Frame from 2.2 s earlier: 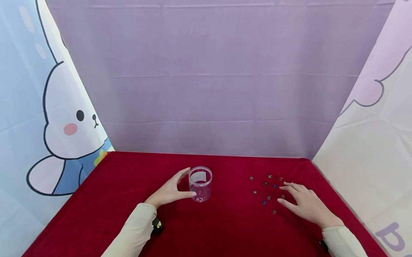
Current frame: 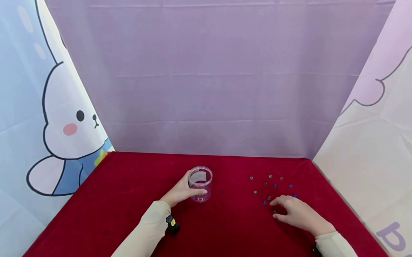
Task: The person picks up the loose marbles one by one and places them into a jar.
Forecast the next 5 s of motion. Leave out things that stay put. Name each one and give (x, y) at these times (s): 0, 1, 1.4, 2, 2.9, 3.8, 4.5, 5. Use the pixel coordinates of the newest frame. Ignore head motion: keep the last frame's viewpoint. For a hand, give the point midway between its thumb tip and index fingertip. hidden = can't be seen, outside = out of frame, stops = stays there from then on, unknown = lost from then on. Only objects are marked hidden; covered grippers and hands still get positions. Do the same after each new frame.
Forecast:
dark glass marble: (274, 211) (274, 211) (273, 210) (271, 205) (259, 194) (248, 188) (236, 183) (226, 179)
right hand: (271, 213) (272, 215) (272, 214) (269, 208) (259, 196) (247, 190) (235, 186) (224, 182)

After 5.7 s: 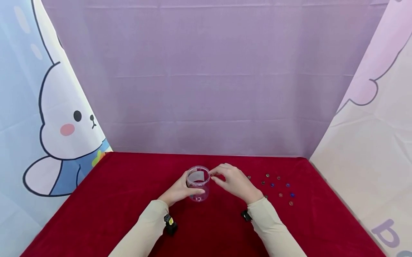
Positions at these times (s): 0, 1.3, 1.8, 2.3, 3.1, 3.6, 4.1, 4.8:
right hand: (210, 178) (204, 177) (207, 178) (214, 179) (234, 182) (248, 189) (258, 193) (259, 202)

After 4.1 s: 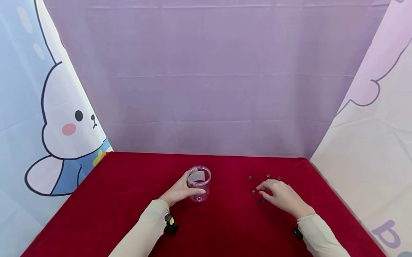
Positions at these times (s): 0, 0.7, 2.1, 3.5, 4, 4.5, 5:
blue glass marble: (263, 201) (263, 201) (263, 201) (253, 190) (245, 187) (237, 183) (229, 180)
right hand: (259, 193) (260, 202) (261, 204) (252, 193) (244, 189) (236, 186) (226, 183)

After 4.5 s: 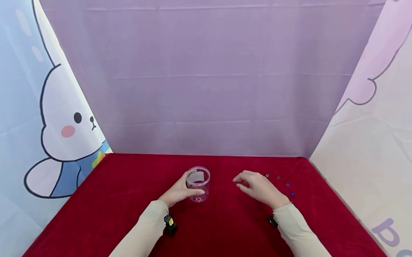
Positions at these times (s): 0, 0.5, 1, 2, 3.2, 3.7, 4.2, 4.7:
blue glass marble: (236, 183) (228, 180) (218, 178) (206, 176) hidden hidden hidden hidden
right hand: (235, 186) (226, 183) (216, 181) (203, 179) (202, 181) (207, 178) (220, 179) (233, 180)

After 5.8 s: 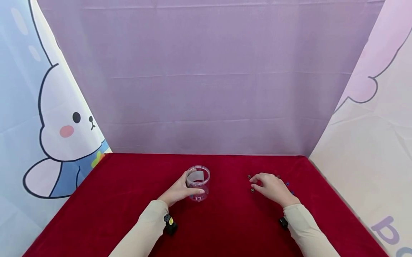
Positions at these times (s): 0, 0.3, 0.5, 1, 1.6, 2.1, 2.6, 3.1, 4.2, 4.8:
green glass marble: (252, 190) (252, 190) (252, 190) (252, 191) (252, 190) (251, 189) (250, 184) (245, 180) (226, 174) (215, 175)
right hand: (251, 185) (251, 188) (251, 190) (249, 193) (250, 194) (250, 191) (248, 186) (242, 183) (224, 177) (213, 177)

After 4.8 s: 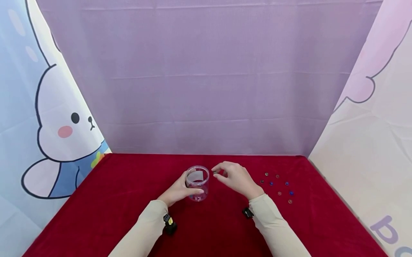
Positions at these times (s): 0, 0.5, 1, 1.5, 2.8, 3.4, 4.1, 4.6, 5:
green glass marble: (214, 173) (208, 174) (204, 175) hidden hidden hidden hidden hidden hidden
right hand: (212, 175) (206, 176) (202, 176) (200, 177) (212, 176) (227, 178) (245, 179) (256, 185) (261, 187)

